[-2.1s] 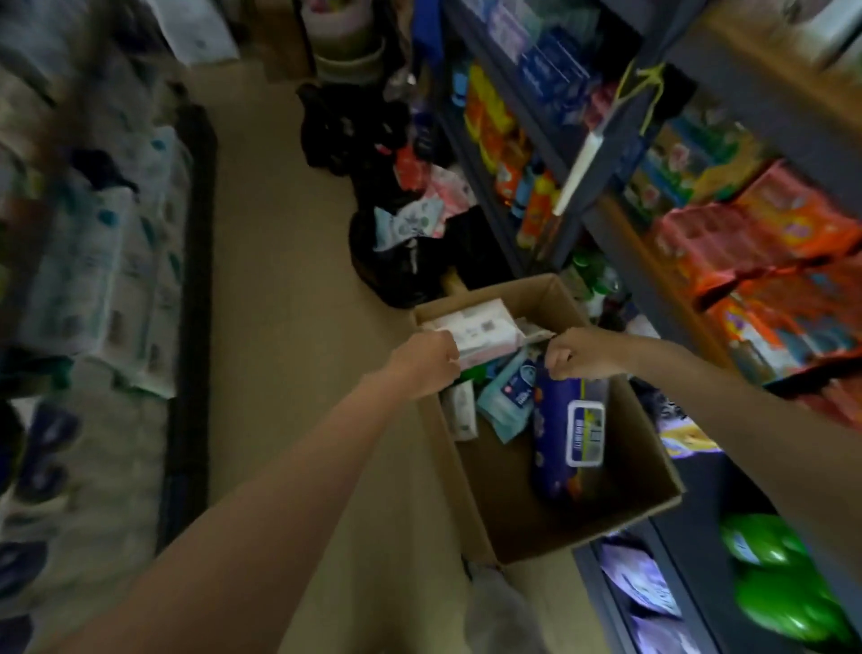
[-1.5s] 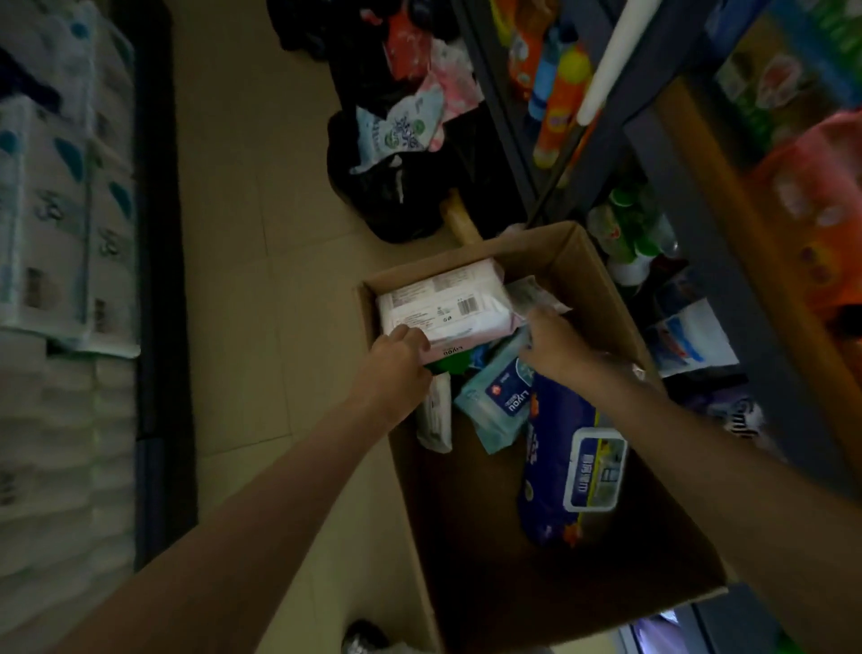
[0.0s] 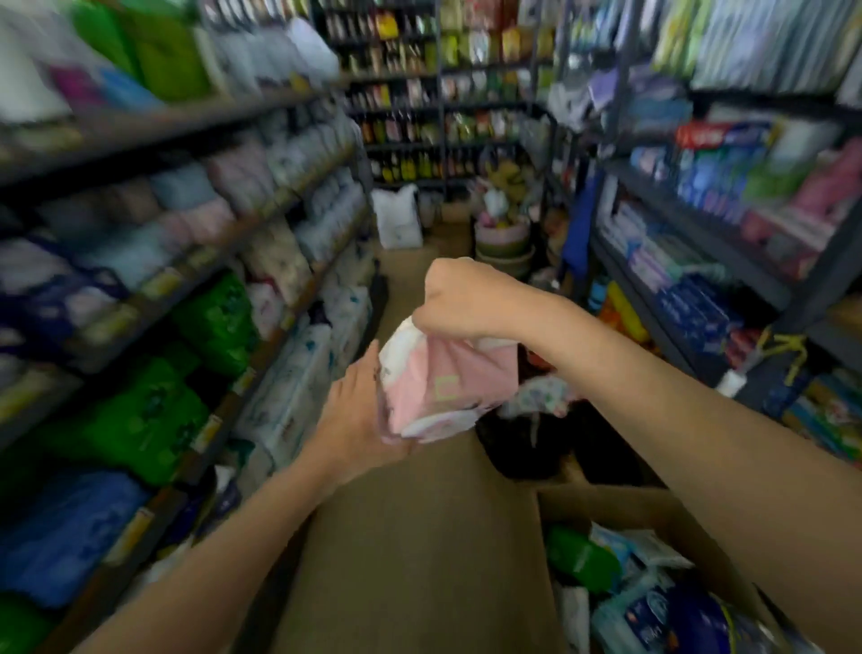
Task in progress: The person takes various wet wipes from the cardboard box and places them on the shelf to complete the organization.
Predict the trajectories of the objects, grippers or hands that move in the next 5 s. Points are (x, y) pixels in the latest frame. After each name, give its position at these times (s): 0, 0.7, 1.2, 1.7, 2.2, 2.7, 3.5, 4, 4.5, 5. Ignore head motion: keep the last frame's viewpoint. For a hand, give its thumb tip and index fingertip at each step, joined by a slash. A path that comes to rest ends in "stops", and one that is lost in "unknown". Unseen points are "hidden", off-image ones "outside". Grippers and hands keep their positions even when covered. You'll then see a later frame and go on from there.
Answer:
teal Liyou wipes pack: (636, 614) (636, 614) (636, 614) (636, 614) (636, 614) (636, 614) (636, 614) (636, 614) (636, 614) (599, 545)

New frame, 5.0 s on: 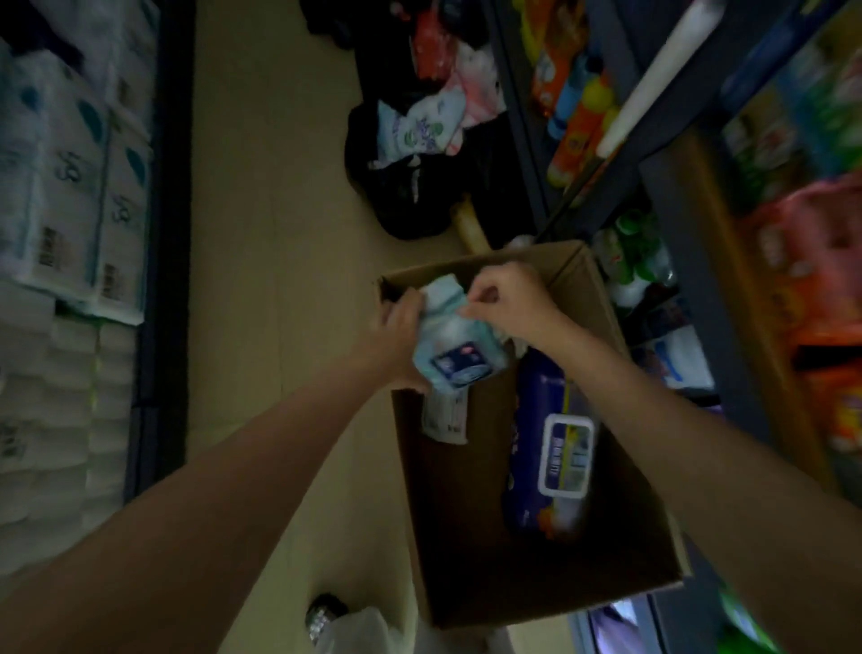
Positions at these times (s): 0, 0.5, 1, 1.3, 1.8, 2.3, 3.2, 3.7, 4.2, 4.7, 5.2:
green wipes packet: (448, 339) (448, 339) (448, 339) (448, 339) (448, 339) (448, 339) (448, 339) (447, 336) (443, 310) outside hidden

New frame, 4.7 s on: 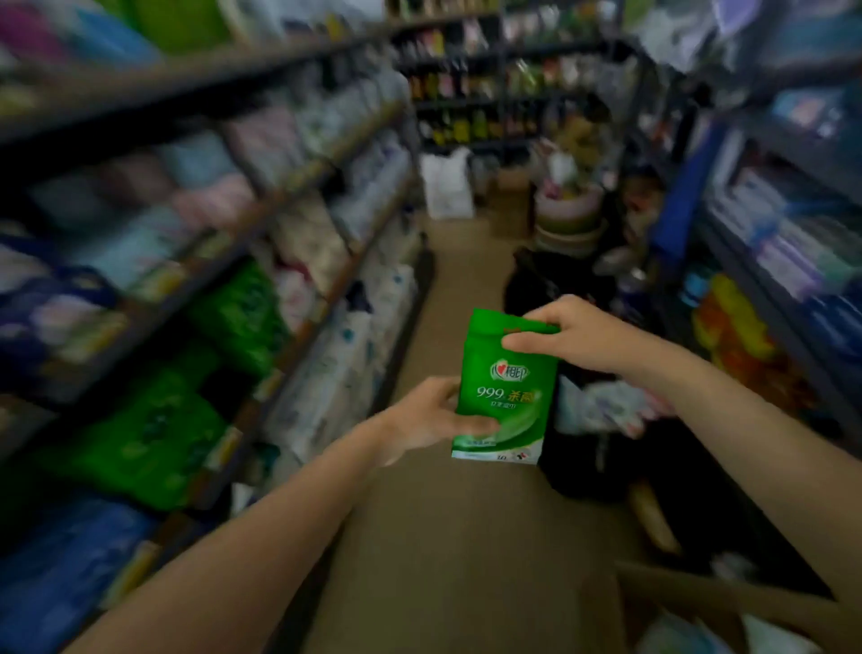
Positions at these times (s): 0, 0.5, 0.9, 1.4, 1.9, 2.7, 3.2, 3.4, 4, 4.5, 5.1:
green wipes packet: (505, 387) outside hidden hidden hidden hidden hidden hidden hidden hidden hidden
small blue and white wipes packet: (680, 636) (680, 636) (680, 636) (680, 636) (680, 636) (674, 652) (710, 644) (675, 625) (636, 626) (467, 455) outside
small white baby wipes packet: outside outside outside outside outside outside outside outside (716, 605) (509, 428) outside
left hand: (488, 436)/(497, 407) outside unknown
right hand: (500, 346)/(515, 364) outside unknown

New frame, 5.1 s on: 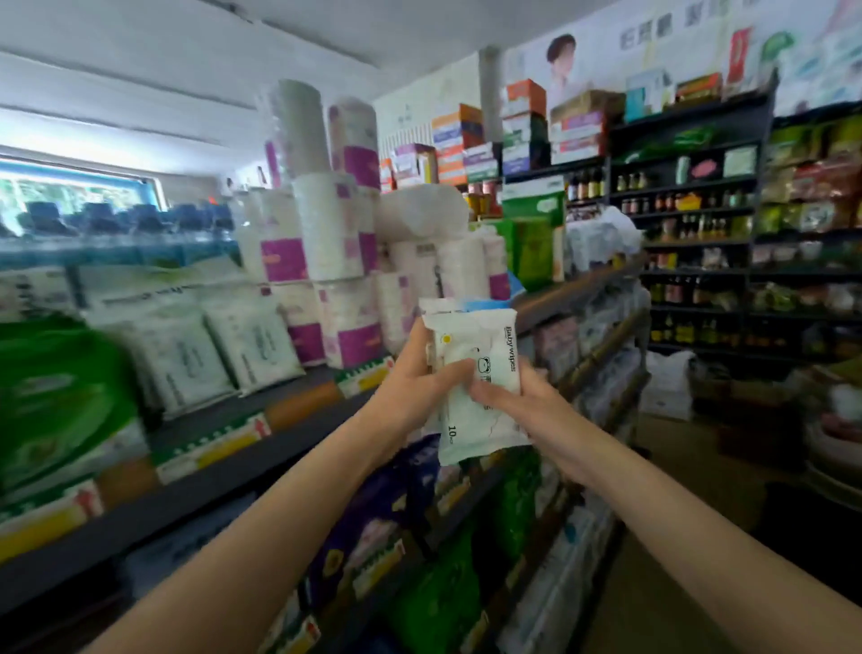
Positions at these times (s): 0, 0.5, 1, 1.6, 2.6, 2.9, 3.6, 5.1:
small blue and white wipes packet: (458, 307) (268, 219) (138, 209) (146, 257) (128, 364) stops
small white baby wipes packet: (477, 384) (268, 283) (179, 275) (197, 274) (190, 367) stops
small white baby wipes packet: outside outside outside outside outside outside outside (487, 353)
small white baby wipes packet: hidden hidden hidden hidden hidden hidden outside (547, 330)
left hand: (475, 358)/(468, 313) (269, 276)/(242, 195) (161, 267)/(116, 223) (115, 282)/(69, 238) (465, 382)/(459, 359) outside outside (523, 340)/(519, 332)
right hand: (466, 380)/(464, 349) (259, 289)/(259, 254) (194, 293)/(201, 250) (201, 280)/(186, 248) (498, 402)/(493, 400) outside unknown

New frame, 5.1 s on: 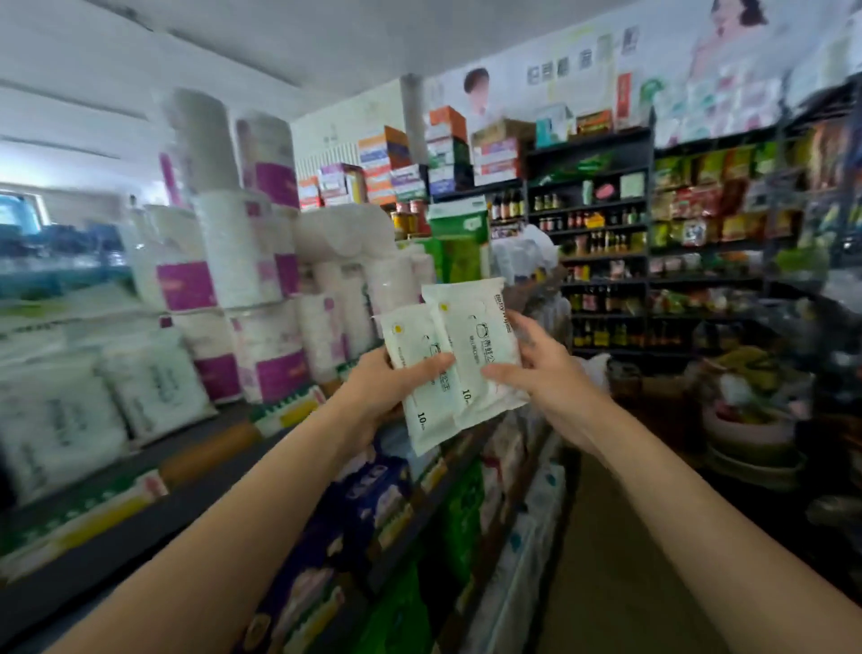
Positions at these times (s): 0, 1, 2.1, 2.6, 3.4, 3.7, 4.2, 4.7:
small white baby wipes packet: (418, 378) (88, 247) (73, 418) (53, 422) stops
small white baby wipes packet: (477, 348) (110, 234) (173, 380) hidden hidden hidden hidden hidden
left hand: (453, 361)/(449, 353) outside (41, 396)/(29, 347) (225, 360)/(226, 336) outside unknown
right hand: (477, 370)/(489, 315) (100, 263)/(92, 214) (157, 360)/(137, 339) (236, 330)/(238, 321) unknown

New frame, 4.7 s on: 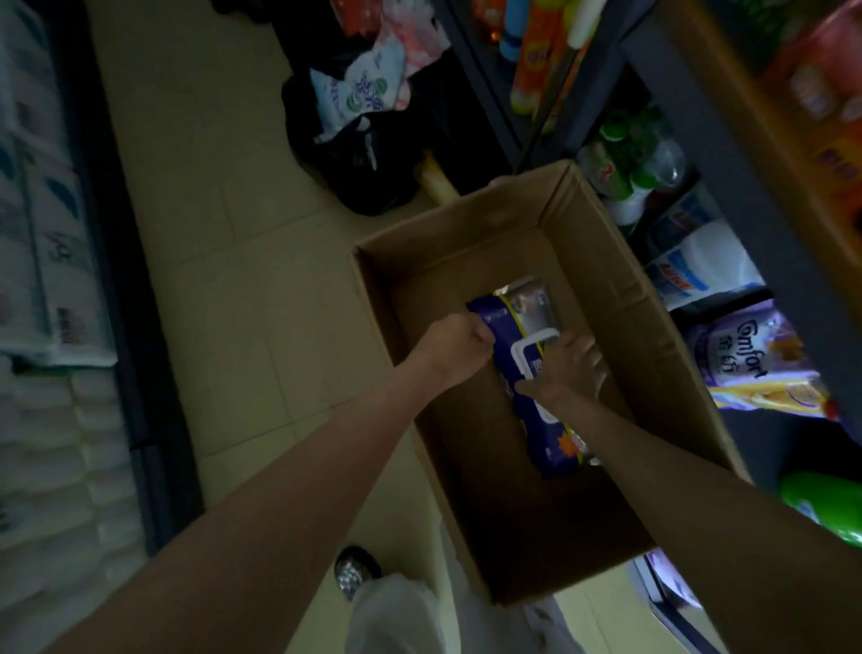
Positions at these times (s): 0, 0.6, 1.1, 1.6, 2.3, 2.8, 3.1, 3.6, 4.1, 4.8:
dark blue kitchen wipes pack: (536, 375) outside hidden hidden hidden hidden hidden hidden hidden hidden

